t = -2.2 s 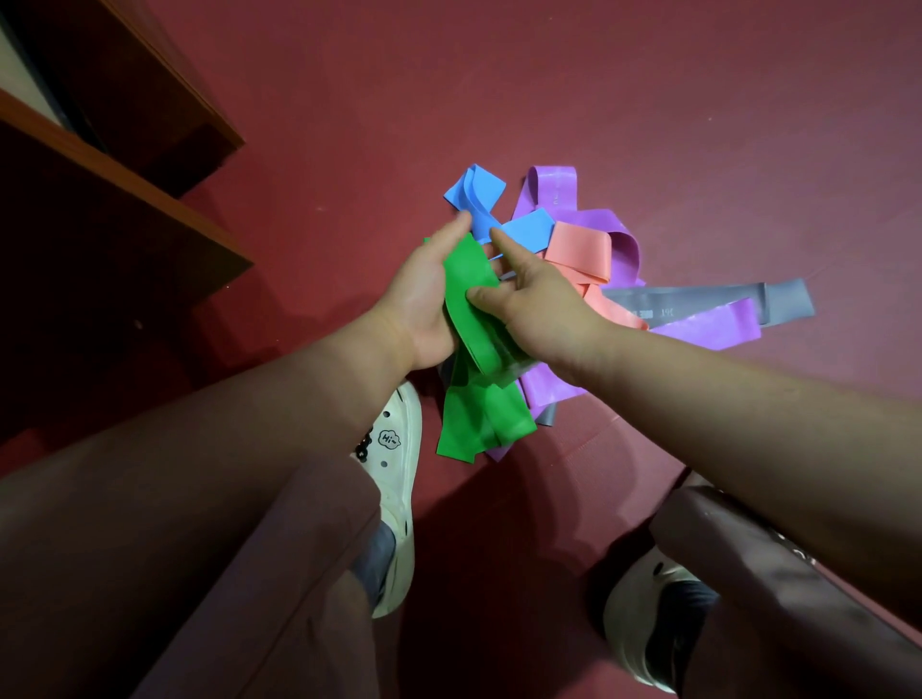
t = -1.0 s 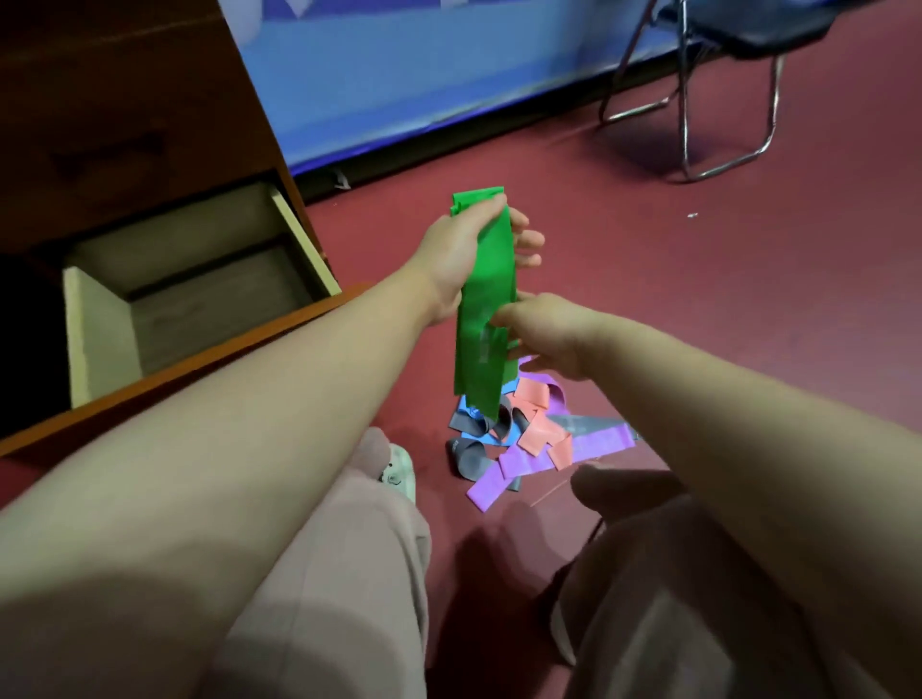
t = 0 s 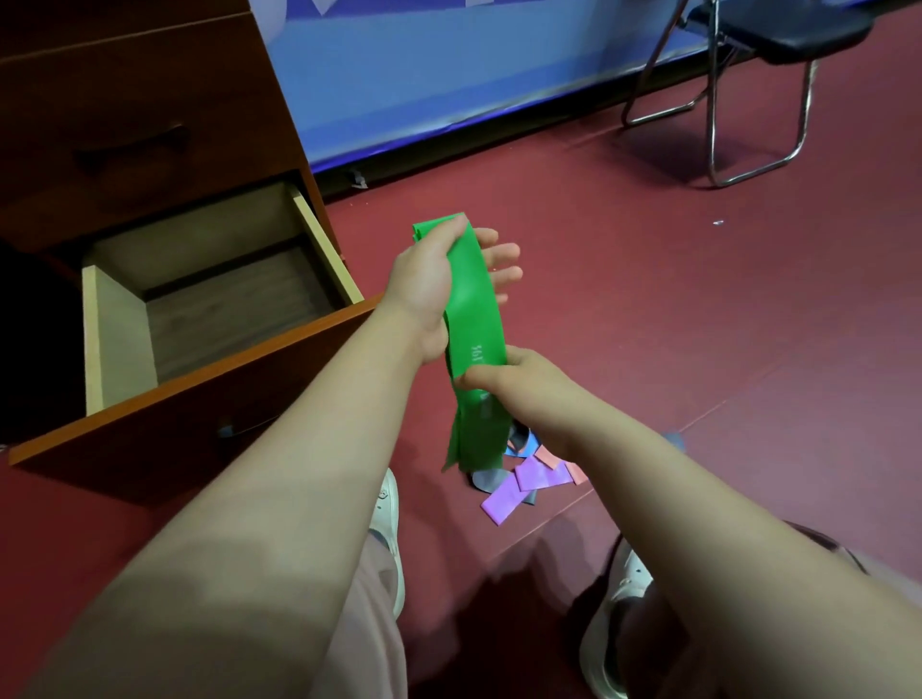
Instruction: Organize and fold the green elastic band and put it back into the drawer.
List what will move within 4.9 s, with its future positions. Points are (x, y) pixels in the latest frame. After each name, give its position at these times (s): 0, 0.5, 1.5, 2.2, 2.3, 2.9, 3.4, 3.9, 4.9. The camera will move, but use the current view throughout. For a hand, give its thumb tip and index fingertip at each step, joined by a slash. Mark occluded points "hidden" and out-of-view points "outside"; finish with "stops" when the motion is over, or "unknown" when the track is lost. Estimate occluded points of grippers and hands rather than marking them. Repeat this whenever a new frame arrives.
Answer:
green elastic bands: (477, 342) (501, 332) (518, 348) (527, 347) (523, 338) (520, 337) (540, 323) stops
left hand: (466, 224)/(498, 243) (486, 229)/(517, 254) (520, 226)/(522, 242) (519, 262)/(517, 248) (516, 259)/(515, 244) (504, 253)/(484, 228) (508, 236)/(516, 244) (519, 271)/(524, 252) (524, 277)/(529, 272)
right hand: (465, 385)/(469, 383) (499, 366)/(495, 369) (505, 296)/(500, 324) (511, 285)/(507, 297) (510, 288)/(512, 293) (510, 290)/(502, 301) (535, 273)/(526, 280) (545, 283)/(529, 285) (542, 279)/(556, 259)

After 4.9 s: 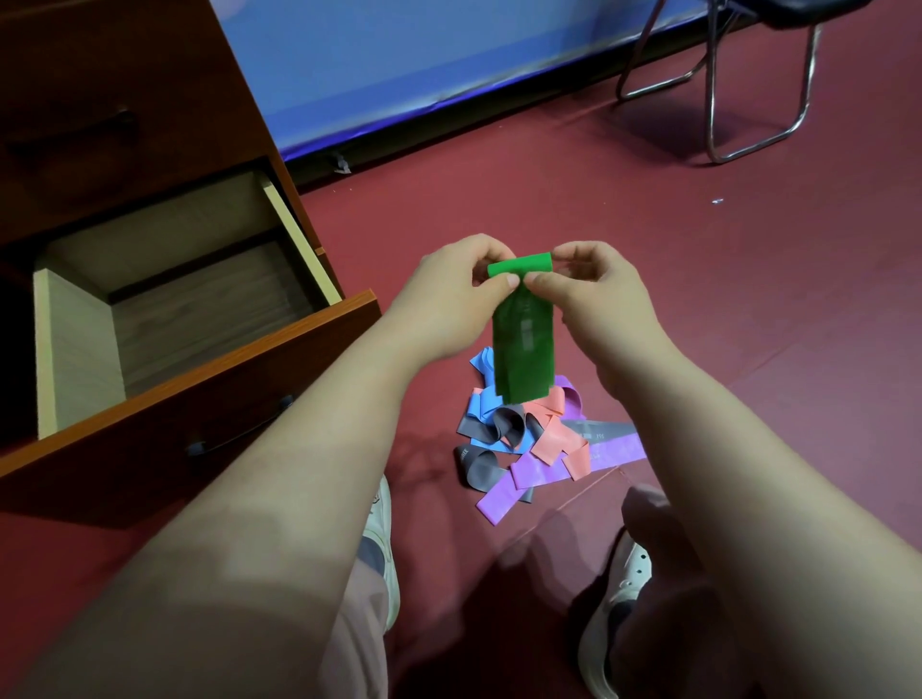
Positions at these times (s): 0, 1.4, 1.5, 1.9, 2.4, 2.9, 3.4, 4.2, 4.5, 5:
left hand: (512, 275)/(518, 269) (520, 281)/(513, 256) (515, 288)/(510, 256) (511, 291)/(510, 265) (513, 284)/(505, 252) (510, 279)/(518, 243) (512, 286)/(517, 255) (514, 295)/(524, 280) (513, 285)/(517, 278) (511, 253)/(518, 258)
right hand: (532, 277)/(547, 254) (540, 281)/(520, 282) (546, 288)/(524, 287) (550, 314)/(529, 310) (544, 307)/(517, 292) (537, 289)/(527, 282) (541, 290)/(562, 266) (540, 298)/(529, 265) (528, 288)/(520, 276) (525, 266)/(515, 264)

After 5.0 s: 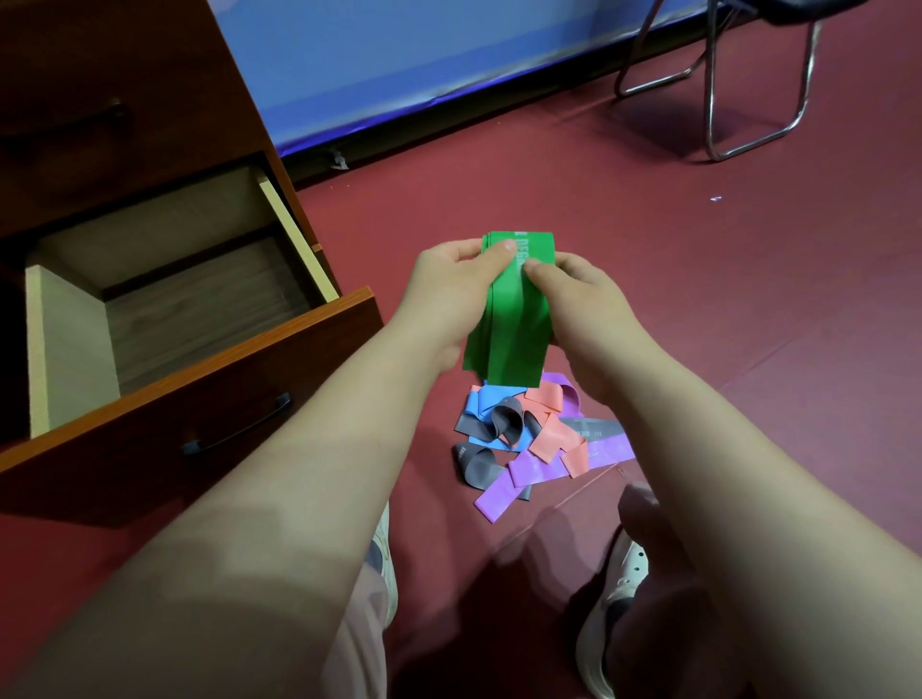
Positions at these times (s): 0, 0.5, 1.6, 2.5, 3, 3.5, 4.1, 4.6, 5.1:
green elastic bands: (514, 308) (515, 320) (516, 301) (527, 297) (522, 303) (521, 289) (519, 281) (482, 279) (495, 269)
left hand: (510, 250)/(517, 255) (499, 263)/(515, 295) (510, 252)/(475, 217) (513, 286)/(509, 254) (516, 275)/(514, 267) (505, 244)/(513, 282) (479, 248)/(488, 278) (476, 257)/(490, 254) (482, 256)/(498, 247)
right hand: (525, 263)/(514, 261) (530, 282)/(510, 274) (528, 262)/(552, 233) (542, 285)/(544, 244) (535, 287)/(553, 241) (528, 268)/(515, 265) (530, 284)/(521, 251) (490, 283)/(487, 265) (521, 256)/(511, 272)

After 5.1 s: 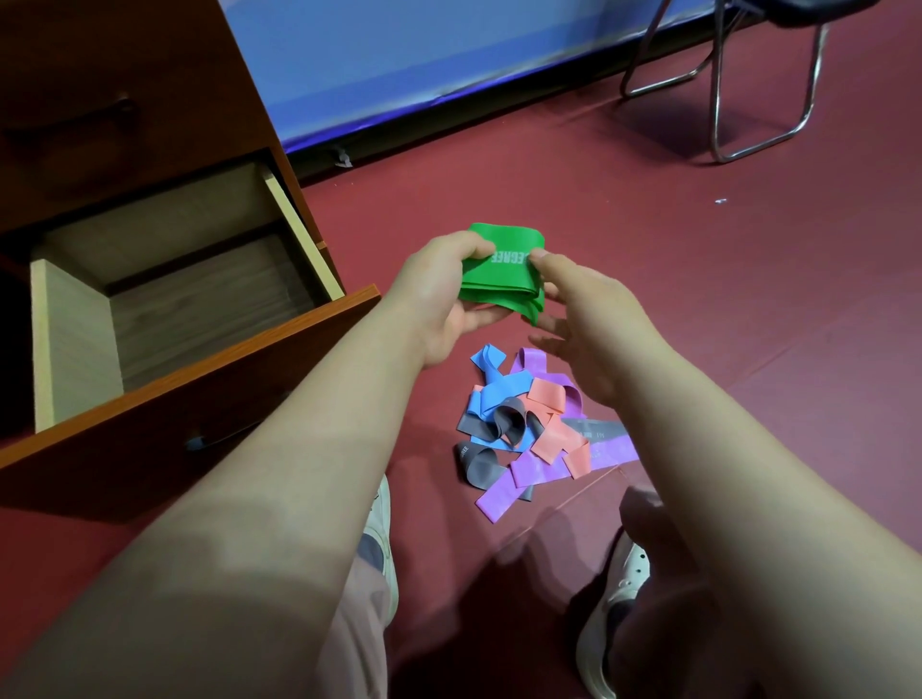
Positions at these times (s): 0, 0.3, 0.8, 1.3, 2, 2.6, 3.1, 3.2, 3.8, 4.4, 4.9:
green elastic bands: (503, 268) (507, 270) (512, 272) (514, 272) (431, 272) (115, 266) (75, 299) (90, 298) (135, 305) stops
left hand: (490, 255)/(506, 246) (492, 262)/(504, 253) (496, 264)/(507, 255) (501, 275)/(509, 267) (438, 264)/(440, 256) (192, 236)/(207, 238) (122, 299)/(136, 297) (132, 301)/(141, 298) (141, 309)/(136, 313) (146, 302)/(126, 286) (136, 315)/(129, 311)
right hand: (530, 256)/(519, 271) (525, 264)/(528, 266) (539, 264)/(531, 265) (544, 269)/(539, 271) (477, 265)/(495, 253) (237, 280)/(222, 265) (148, 306)/(137, 299) (151, 305)/(141, 301) (164, 314)/(171, 308) (157, 308)/(190, 305) (166, 299)/(181, 308)

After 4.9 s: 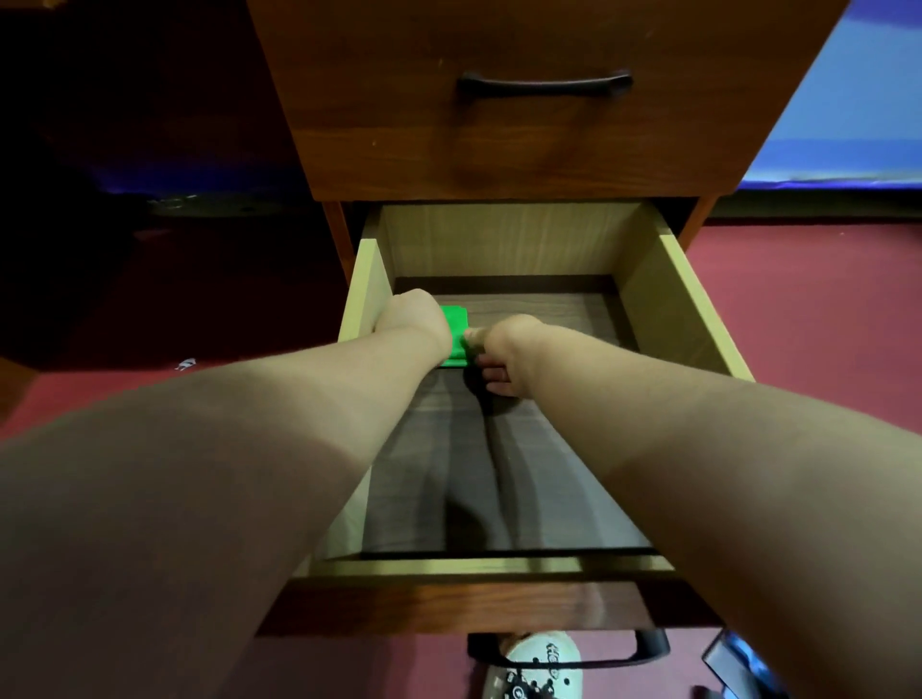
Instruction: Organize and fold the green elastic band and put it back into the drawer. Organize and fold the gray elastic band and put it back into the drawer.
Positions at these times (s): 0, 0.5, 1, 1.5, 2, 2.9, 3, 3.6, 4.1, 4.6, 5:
green elastic bands: (452, 336) (507, 369) (632, 445) hidden hidden hidden hidden hidden hidden hidden hidden
gray elastic band: (735, 664) (735, 664) (735, 664) (735, 664) (735, 664) (718, 664) (710, 651) (694, 678) outside (737, 691) outside
left hand: (422, 337)/(414, 326) (601, 267)/(612, 270) outside outside outside (782, 646)/(792, 663) (778, 628)/(795, 675) (780, 672)/outside outside (807, 673)/(798, 688) (766, 643)/(781, 646)
right hand: (463, 333)/(470, 349) (735, 297)/(713, 305) outside outside outside outside outside outside outside outside outside

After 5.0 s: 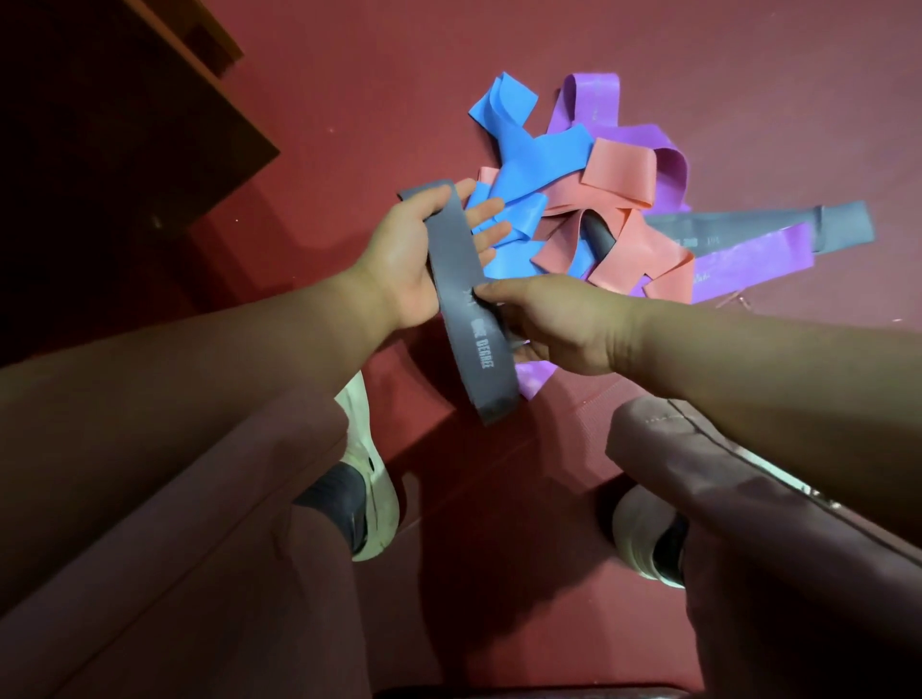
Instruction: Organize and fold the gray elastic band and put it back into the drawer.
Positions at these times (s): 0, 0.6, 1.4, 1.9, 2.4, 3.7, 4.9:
gray elastic band: (467, 306) (445, 308) (439, 314) (439, 353) (441, 357) (479, 317) (466, 325)
gray elastic band: (506, 324) (506, 324) (520, 256) (473, 277) (477, 286) (466, 280) (466, 285)
left hand: (447, 193)/(476, 186) (422, 201)/(465, 221) (423, 202)/(463, 232) (402, 182)/(493, 228) (451, 206)/(493, 216) (437, 176)/(484, 184) (452, 200)/(491, 215)
right hand: (474, 297)/(462, 308) (495, 301)/(492, 287) (507, 235)/(501, 199) (479, 270)/(445, 219) (472, 276)/(453, 245) (521, 335)/(508, 335) (633, 243)/(630, 214)

